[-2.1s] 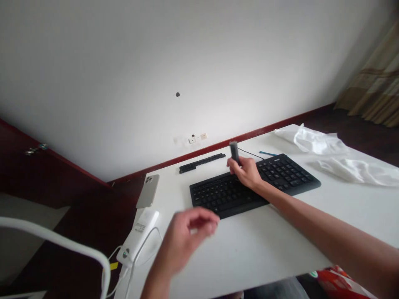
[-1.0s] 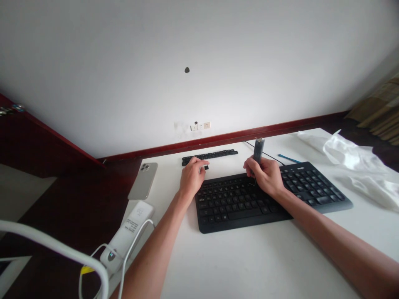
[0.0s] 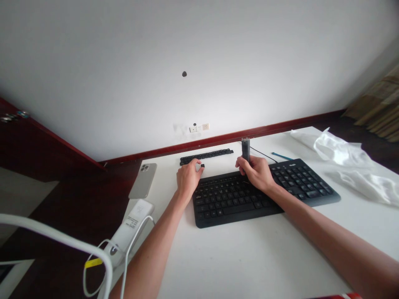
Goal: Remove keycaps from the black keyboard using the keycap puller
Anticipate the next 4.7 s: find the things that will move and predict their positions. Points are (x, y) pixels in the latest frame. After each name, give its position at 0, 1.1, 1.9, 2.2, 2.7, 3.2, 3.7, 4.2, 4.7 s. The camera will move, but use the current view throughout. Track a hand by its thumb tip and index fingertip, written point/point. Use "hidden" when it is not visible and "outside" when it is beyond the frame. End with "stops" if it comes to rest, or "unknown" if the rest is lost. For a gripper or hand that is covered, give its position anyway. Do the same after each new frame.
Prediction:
dark keycap puller: (246, 152) (246, 153) (245, 153) (245, 153) (245, 153) (251, 150) (247, 151) (250, 159) (247, 161)
left hand: (202, 168)/(201, 165) (202, 168)/(203, 166) (201, 168)/(202, 164) (201, 168)/(202, 164) (210, 166)/(210, 171) (250, 200)/(236, 182) (249, 223)/(237, 190) (241, 217)/(231, 187) (244, 218)/(231, 185)
right hand: (238, 158)/(238, 169) (238, 158)/(238, 169) (237, 158)/(238, 169) (237, 158)/(238, 169) (240, 156)/(237, 168) (243, 154)/(239, 160) (237, 157)/(235, 155) (241, 162)/(238, 166) (238, 165)/(237, 170)

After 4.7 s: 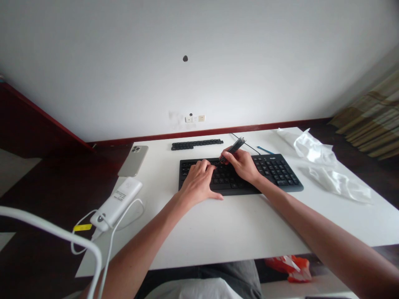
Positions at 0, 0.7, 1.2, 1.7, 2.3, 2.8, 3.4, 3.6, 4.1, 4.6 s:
dark keycap puller: (233, 149) (232, 151) (229, 151) (222, 152) (227, 151) (231, 151) (243, 138) (243, 139) (245, 137) (246, 136)
black keycap: hidden hidden hidden hidden (217, 169) (218, 168) (209, 159) (206, 156) (200, 150) (199, 149)
left hand: (223, 198)/(216, 170) (221, 197)/(216, 171) (222, 194)/(219, 172) (223, 194)/(218, 171) (224, 195)/(217, 170) (224, 195)/(218, 170) (216, 172)/(218, 169) (216, 172)/(219, 170) (201, 151)/(201, 152) (200, 150)/(200, 151)
right hand: (224, 152)/(223, 157) (223, 153)/(222, 157) (220, 156)/(219, 160) (215, 159)/(215, 163) (220, 160)/(217, 164) (224, 159)/(220, 163) (236, 141)/(231, 144) (236, 141)/(231, 146) (238, 138)/(232, 144) (237, 138)/(232, 145)

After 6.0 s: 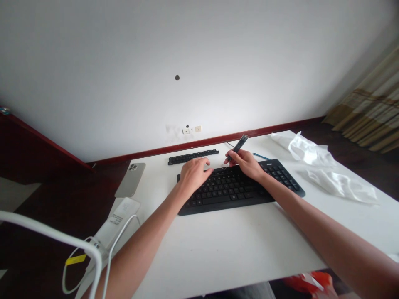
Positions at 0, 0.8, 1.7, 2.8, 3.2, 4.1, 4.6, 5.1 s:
dark keycap puller: (238, 147) (234, 153) (230, 157) stops
left hand: (211, 169)/(209, 166) (228, 213)/(219, 187) (232, 214)/(219, 183) (230, 215)/(218, 181) stops
right hand: (230, 151)/(227, 157) (224, 158)/(224, 164) (220, 162)/(222, 168) stops

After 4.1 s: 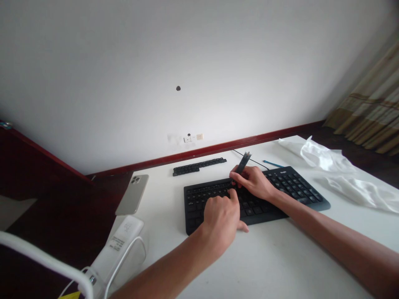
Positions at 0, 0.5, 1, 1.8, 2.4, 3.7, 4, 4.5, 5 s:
dark keycap puller: (241, 166) (241, 166) (241, 165) (241, 165) (242, 164) (240, 166) (239, 166) (240, 166) (236, 173)
left hand: (248, 231)/(230, 194) (247, 232)/(229, 192) (248, 233)/(230, 191) (249, 229)/(227, 189) (244, 229)/(231, 198) (244, 229)/(229, 192) (244, 229)/(229, 189) (243, 227)/(228, 190) (238, 221)/(235, 199)
right hand: (230, 173)/(233, 181) (230, 173)/(233, 180) (230, 173)/(233, 180) (230, 174)/(233, 179) (230, 171)/(234, 178) (230, 175)/(232, 182) (230, 174)/(231, 180) (230, 173)/(231, 180) (229, 186)/(228, 188)

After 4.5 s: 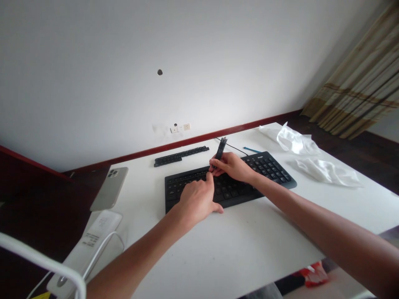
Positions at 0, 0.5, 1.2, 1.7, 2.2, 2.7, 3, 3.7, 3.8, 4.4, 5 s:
dark keycap puller: (219, 153) (214, 160) (221, 157) (226, 146) stops
black keycap: hidden (212, 179) (212, 177) (209, 180) (191, 166) (186, 162) (184, 161) stops
left hand: (221, 210)/(209, 177) (217, 205)/(215, 186) (220, 208)/(215, 183) (213, 183)/(214, 182) (191, 168)/(196, 164) (186, 163)/(188, 163) (185, 162)/(187, 160) (184, 161)/(184, 153) (185, 161)/(185, 157) (184, 160)/(183, 154) (200, 161)/(196, 163)
right hand: (209, 160)/(211, 168) (207, 173)/(207, 176) (214, 167)/(211, 172) (215, 153)/(215, 160) stops

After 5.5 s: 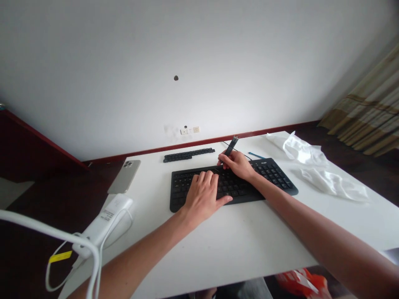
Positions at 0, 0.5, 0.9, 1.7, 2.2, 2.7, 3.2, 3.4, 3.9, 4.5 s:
dark keycap puller: (229, 149) (229, 150) (229, 149) (229, 149) (225, 153) (224, 154) (221, 158) (223, 160) (229, 155) (233, 146)
left hand: (232, 197)/(219, 180) (235, 201)/(218, 180) (236, 209)/(219, 181) (234, 206)/(220, 180) (233, 206)/(218, 182) (234, 206)/(217, 183) (233, 206)/(224, 180) (232, 205)/(223, 180) (233, 205)/(223, 179) (220, 180)/(220, 175)
right hand: (219, 155)/(220, 161) (218, 155)/(219, 163) (217, 155)/(220, 162) (219, 155)/(220, 161) (215, 161)/(218, 167) (215, 162)/(218, 167) (214, 170)/(216, 172) (216, 172)/(217, 175) (222, 166)/(220, 171) (223, 150)/(223, 156)

